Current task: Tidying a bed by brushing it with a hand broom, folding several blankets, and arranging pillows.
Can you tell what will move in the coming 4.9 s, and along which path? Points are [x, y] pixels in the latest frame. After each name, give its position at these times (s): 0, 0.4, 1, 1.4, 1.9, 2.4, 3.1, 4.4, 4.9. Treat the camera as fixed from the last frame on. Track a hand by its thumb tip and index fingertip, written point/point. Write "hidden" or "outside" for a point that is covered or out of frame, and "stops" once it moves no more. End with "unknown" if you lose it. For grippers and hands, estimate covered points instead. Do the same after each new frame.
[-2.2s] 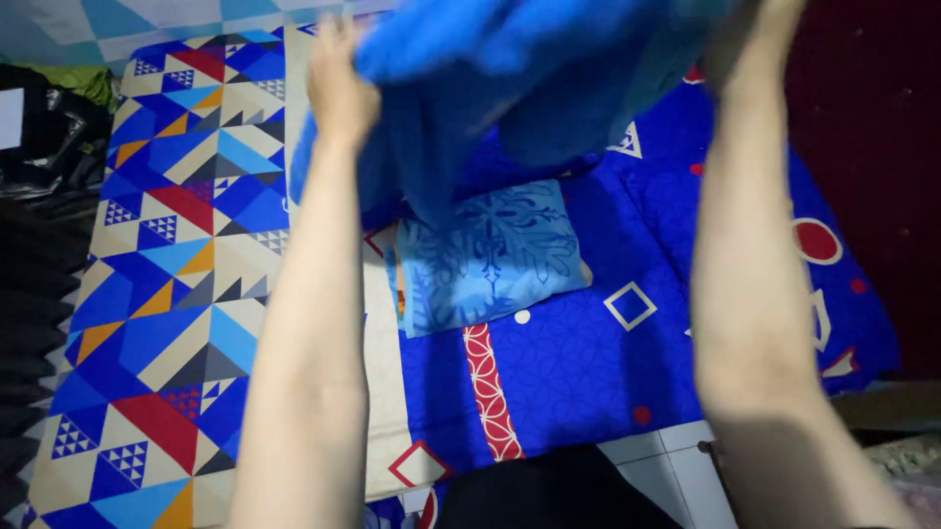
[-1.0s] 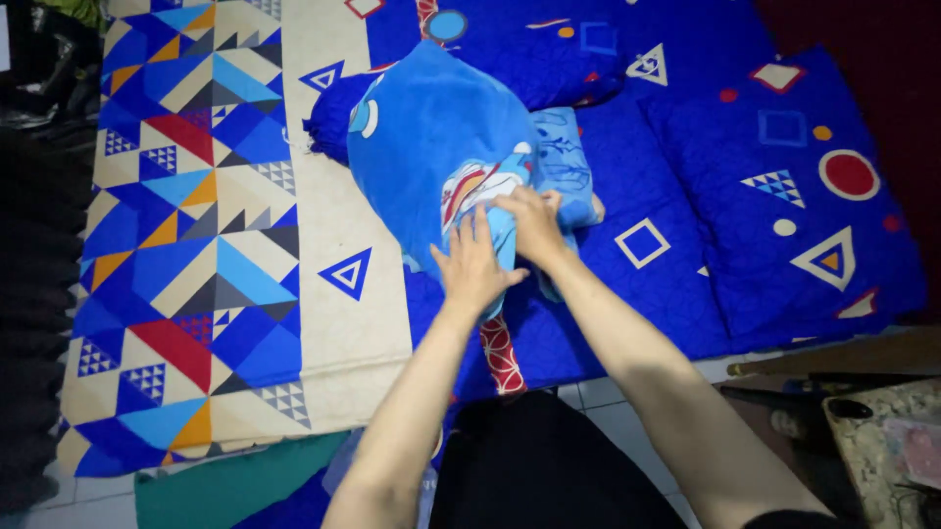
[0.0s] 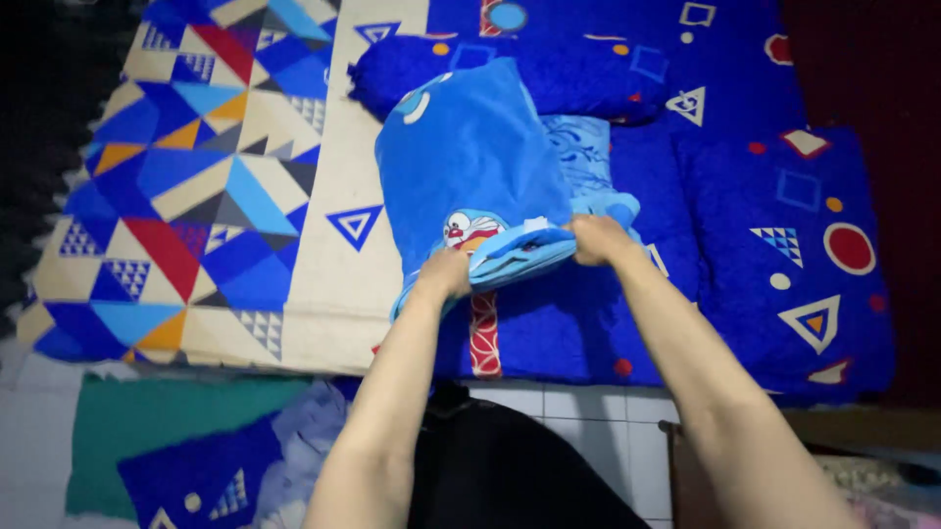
bright blue Doraemon blanket: [470, 184] [469, 199] [485, 237] [483, 260] [482, 261] [471, 240] [469, 240] [497, 261] [539, 180]
left hand: [463, 285]/[461, 272] [474, 310]/[479, 293] [481, 337]/[480, 311] [432, 281]/[433, 261] [469, 242]/[452, 216] [479, 300]/[475, 262] [474, 250]/[459, 223] [432, 257]/[423, 265] [475, 160]/[464, 161]
right hand: [574, 254]/[563, 246] [598, 258]/[578, 248] [610, 294]/[599, 277] [550, 222]/[526, 217] [478, 240]/[463, 216] [526, 278]/[513, 245] [529, 207]/[516, 184] [556, 216]/[570, 213] [617, 143]/[633, 135]

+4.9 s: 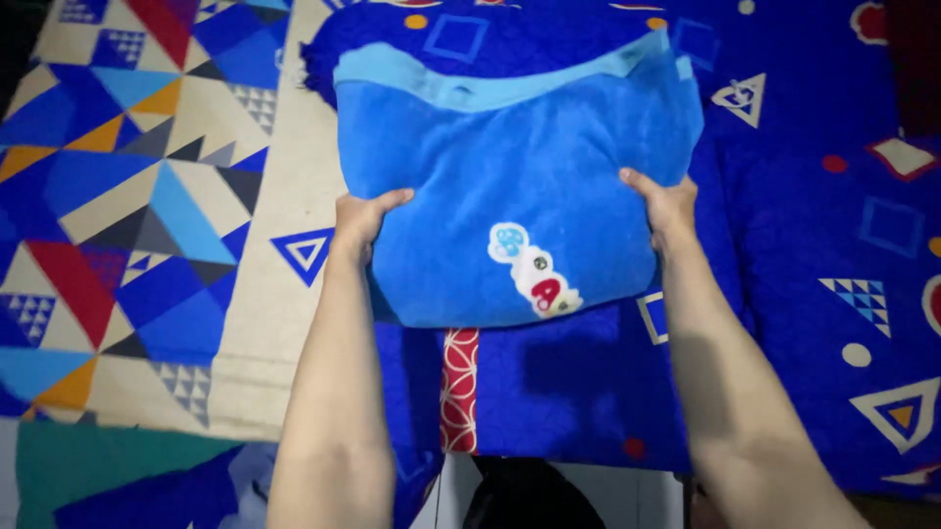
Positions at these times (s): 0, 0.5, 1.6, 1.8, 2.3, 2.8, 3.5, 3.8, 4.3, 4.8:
lavender printed blanket: [253, 485] [253, 485] [253, 485] [253, 485] [253, 485] [253, 485] [231, 511] [213, 423] [492, 251] [700, 325]
left hand: [408, 198]/[396, 190] [520, 170]/[484, 122] [367, 311]/[320, 290] [280, 420]/[232, 417] outside outside outside [244, 490]/[154, 486] [402, 254]/[362, 159] outside
right hand: [623, 177]/[647, 160] [598, 156]/[641, 111] [408, 266]/[398, 226] [306, 390]/[281, 363] [241, 517]/[211, 508] outside/[206, 522] [206, 510]/[172, 512] [138, 427]/[90, 414] [714, 267]/[712, 159] outside

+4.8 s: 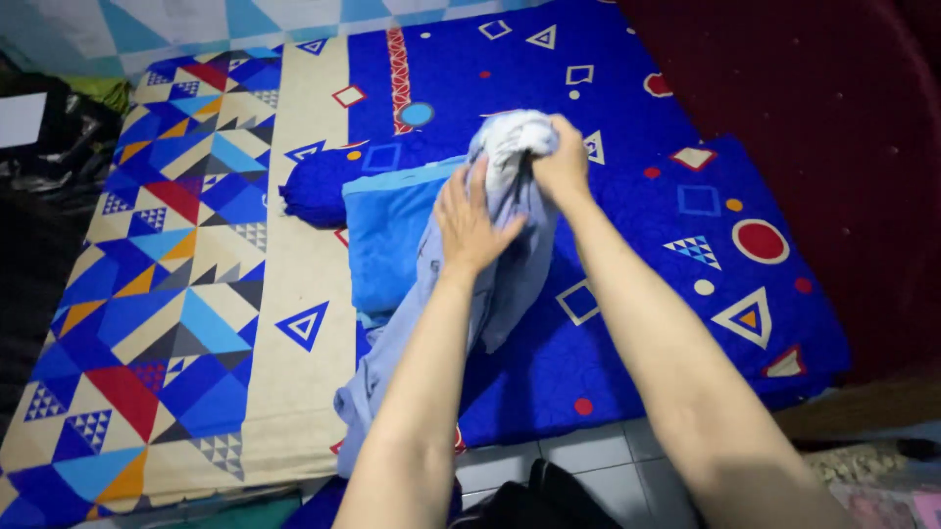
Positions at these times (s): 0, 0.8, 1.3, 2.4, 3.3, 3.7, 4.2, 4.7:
lavender printed blanket: [485, 257] [512, 281] [494, 278] [483, 280] [489, 302] [463, 291] [471, 303] [473, 307]
left hand: [516, 210]/[482, 153] [500, 155]/[492, 121] [461, 173]/[436, 150] [406, 175]/[410, 157] [467, 195]/[464, 182] [345, 190]/[346, 179] [492, 211]/[504, 198] [487, 233]/[490, 208]
right hand: [530, 140]/[536, 119] [568, 153]/[571, 131] [534, 132]/[536, 142] [523, 171]/[538, 126] [480, 211]/[485, 183] [528, 215]/[512, 199] [485, 189]/[475, 165] [481, 213]/[474, 200]

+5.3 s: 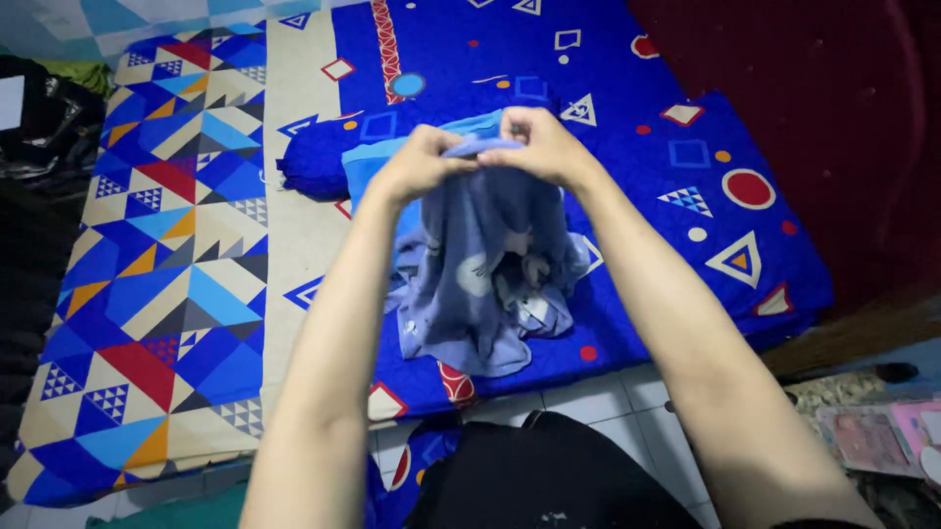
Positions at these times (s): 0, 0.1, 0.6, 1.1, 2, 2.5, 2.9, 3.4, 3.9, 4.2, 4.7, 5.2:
lavender printed blanket: [485, 262] [482, 264] [482, 269] [473, 261] [479, 272] [486, 270] [482, 267] [482, 274] [469, 263] [411, 237] [484, 268] [495, 222]
left hand: [481, 178]/[483, 163] [443, 165]/[454, 156] [474, 187]/[476, 174] [405, 156]/[419, 171] [477, 203]/[474, 191] [475, 165]/[484, 160] [461, 150]/[464, 150] [461, 187]/[471, 184] [440, 136]/[445, 127] [138, 120]/[104, 94] [437, 136]/[440, 114] [409, 175]/[406, 155]
right hand: [491, 163]/[493, 156] [505, 197]/[510, 180] [499, 179]/[503, 171] [561, 156]/[543, 141] [503, 170]/[503, 157] [514, 163]/[512, 155] [525, 177]/[494, 172] [490, 163]/[483, 155] [465, 207]/[452, 185] [517, 218]/[515, 200] [456, 172]/[443, 117] unknown

